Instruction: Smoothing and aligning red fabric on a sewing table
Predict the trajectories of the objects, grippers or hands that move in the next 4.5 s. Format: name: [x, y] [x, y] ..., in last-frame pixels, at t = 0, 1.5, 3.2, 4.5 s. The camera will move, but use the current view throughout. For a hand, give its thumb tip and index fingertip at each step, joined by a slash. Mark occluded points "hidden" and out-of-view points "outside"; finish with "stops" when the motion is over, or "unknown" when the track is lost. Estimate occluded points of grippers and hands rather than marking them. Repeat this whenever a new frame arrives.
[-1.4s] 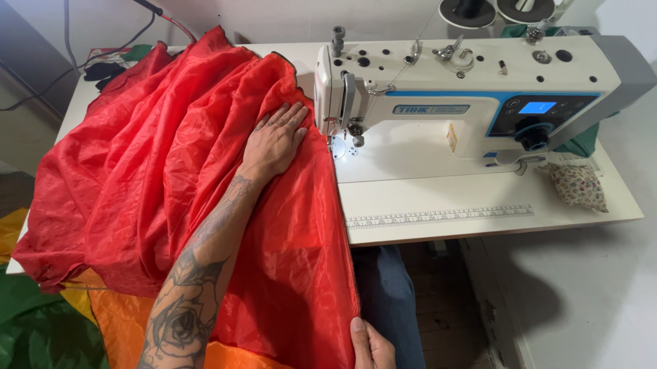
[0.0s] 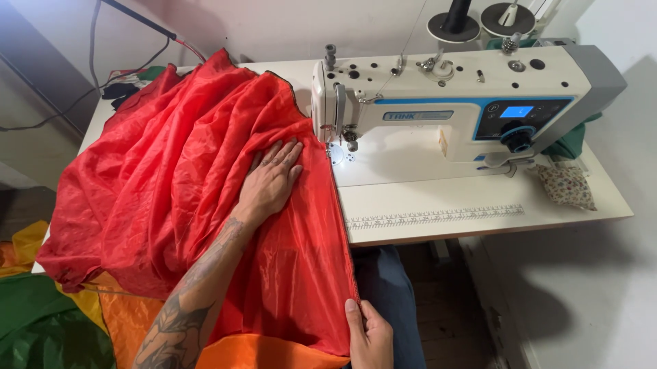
rainbow fabric with red panel: [200, 205] [190, 206] [113, 330] outside
left hand: [300, 166]/[301, 143] [295, 136]/[293, 117] outside outside
right hand: [350, 300]/[352, 329] [335, 288]/[330, 310] [248, 339]/[251, 315] [359, 354]/outside

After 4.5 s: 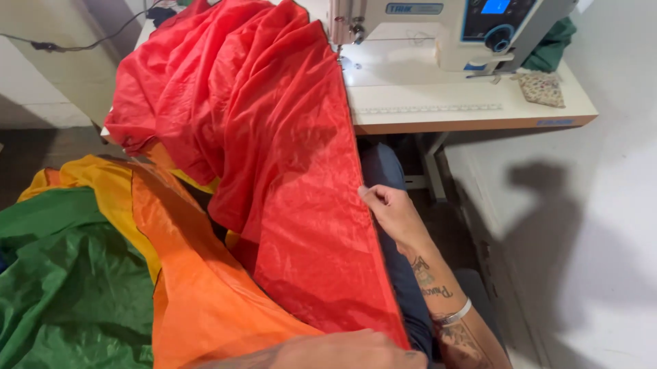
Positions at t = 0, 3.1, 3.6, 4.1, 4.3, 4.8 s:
rainbow fabric with red panel: [216, 184] [221, 122] [218, 122] [224, 108] stops
left hand: outside [306, 45]/[310, 36] [301, 41]/[306, 31] [297, 38]/[300, 29] [295, 38]/[297, 28] [294, 36]/[295, 28]

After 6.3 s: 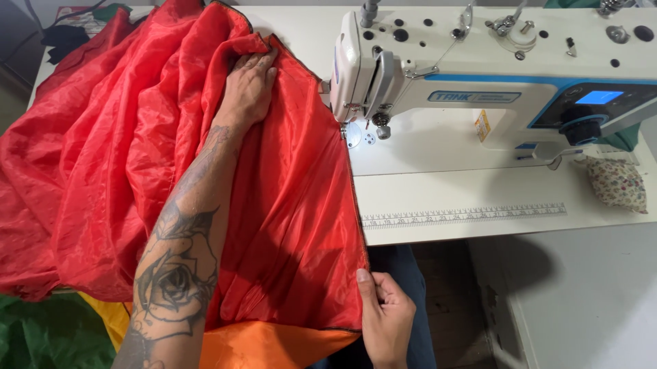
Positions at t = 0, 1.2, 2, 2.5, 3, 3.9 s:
rainbow fabric with red panel: [180, 190] [179, 192] [148, 306] outside outside outside
left hand: [274, 66]/[273, 47] [271, 61]/[273, 46] [274, 365]/[267, 358] outside outside outside
right hand: [361, 273]/[355, 287] [341, 273]/[340, 284] [313, 334]/[316, 319] [312, 328]/[320, 321] outside outside

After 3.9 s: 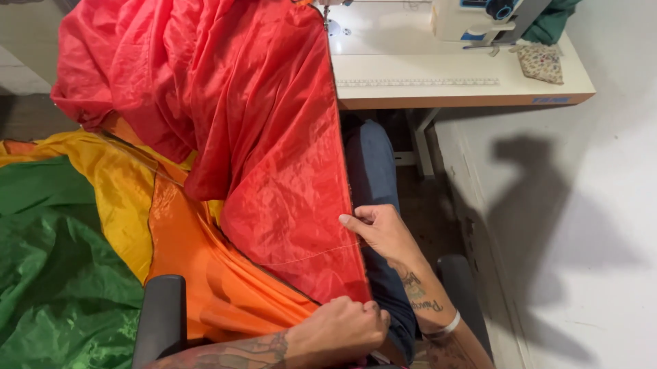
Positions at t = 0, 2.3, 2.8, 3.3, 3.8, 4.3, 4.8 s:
rainbow fabric with red panel: [200, 164] [214, 74] [209, 78] [211, 66] [211, 64] [208, 63] [202, 74]
left hand: [373, 318]/[369, 324] [300, 10]/[313, 3] [297, 7]/outside [294, 4]/outside [290, 1]/outside outside [294, 13]/[290, 7]

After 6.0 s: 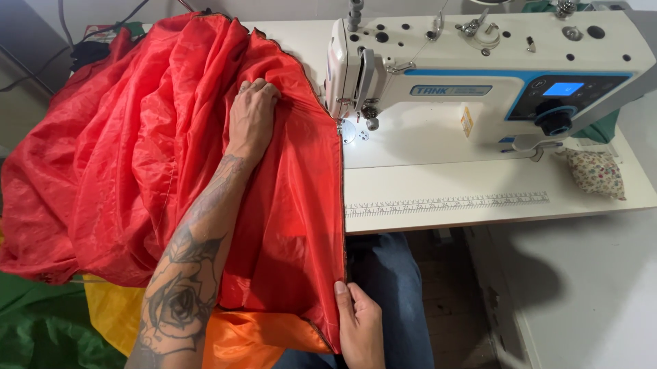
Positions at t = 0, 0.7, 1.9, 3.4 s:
right hand: [339, 285]/[337, 314] [349, 275]/[345, 302] [350, 251]/[350, 279] [353, 232]/[344, 254]

